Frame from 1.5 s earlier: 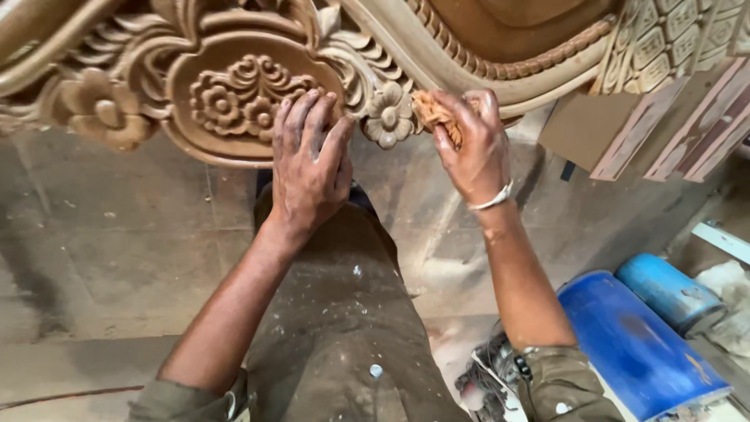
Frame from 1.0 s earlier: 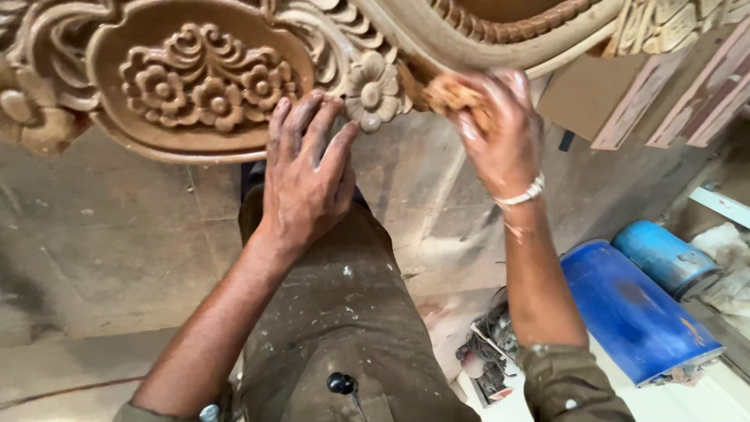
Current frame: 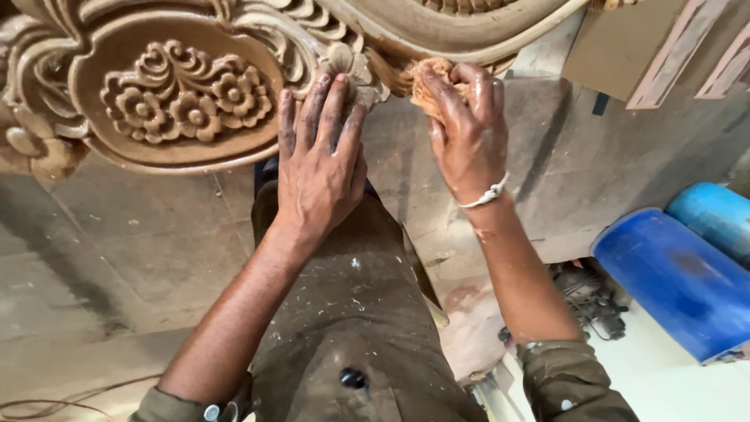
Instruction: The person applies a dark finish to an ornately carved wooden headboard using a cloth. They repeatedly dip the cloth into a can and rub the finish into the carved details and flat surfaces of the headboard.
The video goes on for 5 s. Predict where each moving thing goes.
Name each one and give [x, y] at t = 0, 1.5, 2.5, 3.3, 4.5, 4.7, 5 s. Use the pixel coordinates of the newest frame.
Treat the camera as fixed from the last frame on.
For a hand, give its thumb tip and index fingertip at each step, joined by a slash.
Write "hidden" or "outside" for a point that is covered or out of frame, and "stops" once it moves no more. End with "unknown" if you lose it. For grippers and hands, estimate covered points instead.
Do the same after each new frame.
orange-stained cloth rag: [434, 87] [535, 59] [470, 86] [458, 106] [415, 19] [426, 73] [407, 28]
left hand: [350, 149]/[358, 99] [362, 141]/[372, 98] [359, 142]/[372, 97] [363, 144]/[376, 96] [361, 151]/[370, 111] stops
right hand: [439, 110]/[439, 70] [529, 92]/[522, 60] [465, 107]/[465, 75] [461, 120]/[473, 88] [428, 40]/[418, 11] [430, 90]/[420, 54] [409, 41]/[402, 9]

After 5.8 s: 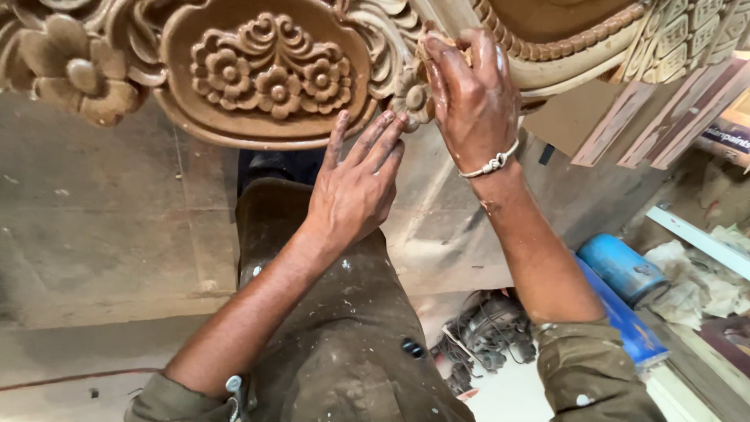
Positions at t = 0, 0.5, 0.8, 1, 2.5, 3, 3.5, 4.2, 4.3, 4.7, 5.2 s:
orange-stained cloth rag: [436, 49] [421, 28] [430, 27] [456, 35] outside [464, 43] [437, 47] [465, 63] [460, 66] [461, 70] [457, 57]
left hand: [385, 179]/[398, 146] [384, 177]/[397, 146] [386, 178]/[399, 145] [389, 179]/[402, 146] [308, 39]/outside [317, 53]/[329, 3] [331, 56]/outside [325, 50]/[343, 6] [326, 52]/[345, 5] [322, 55]/[349, 0] [316, 47]/outside
right hand: [435, 66]/[434, 42] [425, 43]/[428, 23] [430, 56]/[433, 28] [436, 29]/[442, 12] [453, 16]/outside [460, 61]/[454, 35] [441, 81]/[445, 34] [457, 77]/[465, 55] [445, 83]/[449, 58] [461, 84]/[453, 67] [469, 66]/[462, 40]

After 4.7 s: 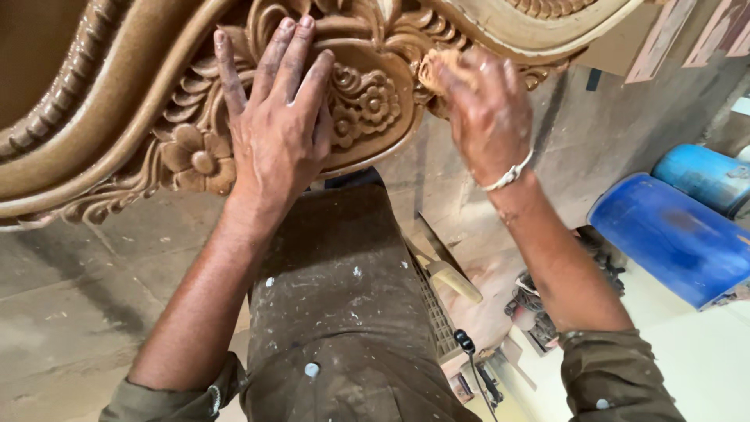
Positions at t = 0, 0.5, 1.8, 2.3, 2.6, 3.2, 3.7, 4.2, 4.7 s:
orange-stained cloth rag: [443, 70] [435, 62] [434, 98] [451, 95] [446, 108] [448, 58] [468, 81] [495, 74] outside
left hand: [311, 108]/[320, 57] [304, 104]/[315, 53] [301, 103]/[314, 59] [299, 102]/[312, 56] [302, 99]/[311, 55] [327, 111]/[327, 53] [324, 111]/[326, 54] [419, 107]/[434, 48] outside
right hand: [447, 83]/[435, 71] [450, 66]/[435, 44] [452, 85]/[449, 71] [446, 78]/[458, 60] [444, 106]/[450, 81] [451, 66]/[460, 52] [462, 99]/[458, 72] [523, 66]/[520, 27] [702, 8]/outside

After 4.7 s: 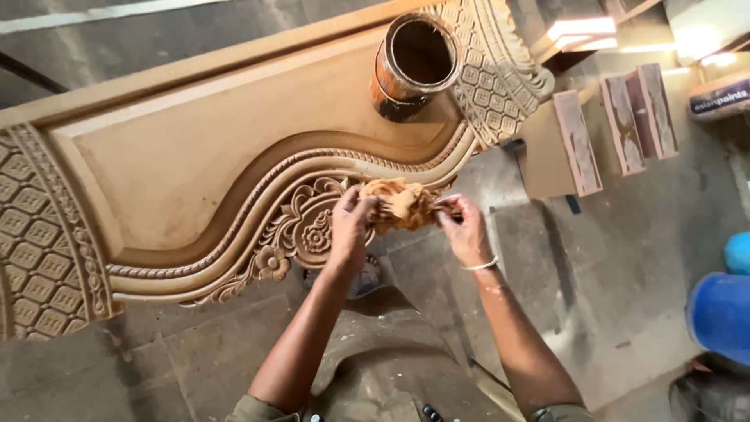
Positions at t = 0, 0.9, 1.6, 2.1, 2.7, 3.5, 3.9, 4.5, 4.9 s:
orange-stained cloth rag: [398, 204] [391, 125] [386, 63] [357, 68] [365, 57] [340, 74] [364, 80] [379, 71] [372, 88]
left hand: [374, 199]/[376, 195] [355, 113]/[354, 110] [361, 113]/[337, 78] [287, 47]/[280, 45] [277, 27]/[272, 25] [263, 41]/[265, 58] [260, 55]/[257, 53] [244, 90]/[238, 87] [187, 68]/[193, 72]
right hand: [440, 214]/[438, 205] [459, 106]/[461, 104] [442, 31]/[440, 27] outside outside outside outside outside outside

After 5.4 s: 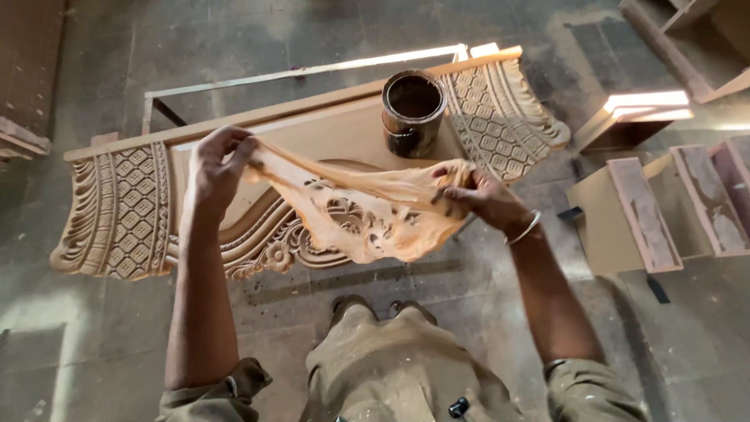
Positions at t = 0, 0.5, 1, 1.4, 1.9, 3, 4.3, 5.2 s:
orange-stained cloth rag: [369, 209] [362, 190] [370, 186] [359, 202] [378, 214] [385, 240] [387, 238] [412, 247]
left hand: [252, 140]/[258, 141] [215, 170]/[214, 177] [190, 204]/[194, 211] [211, 206]/[221, 209] [332, 208]/[365, 205] [366, 238]/[375, 234] [371, 246]/[372, 242] [410, 226]/[403, 212]
right hand: [449, 194]/[437, 180] [487, 154]/[478, 155] [506, 133]/[501, 97] [473, 153]/[463, 98] [410, 217]/[394, 164] [419, 211]/[390, 216] [396, 239]/[387, 232] [419, 241]/[413, 218]

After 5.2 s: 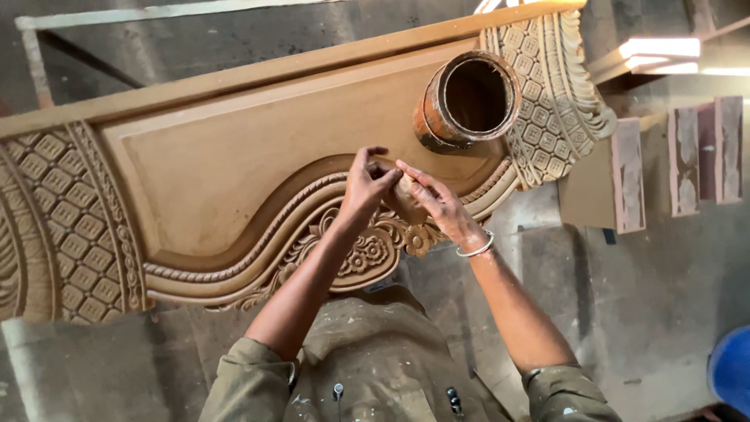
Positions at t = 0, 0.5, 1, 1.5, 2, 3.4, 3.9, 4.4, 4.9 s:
orange-stained cloth rag: [401, 193] [433, 170] [489, 130] [489, 132] [492, 135] [402, 189] [353, 198] [375, 196] [363, 202]
left hand: [397, 169]/[385, 153] [420, 169]/[414, 158] [419, 176]/[425, 173] [397, 189]/[403, 189] [404, 200]/[410, 199] [326, 227]/[325, 210] [335, 230]/[329, 211] stops
right hand: [415, 189]/[405, 162] [436, 181]/[438, 153] [493, 133]/[494, 116] [492, 122]/[485, 117] [495, 122]/[492, 107] [408, 182]/[406, 171] [356, 204]/[353, 192] [371, 203]/[367, 184] [372, 211]/[363, 195]

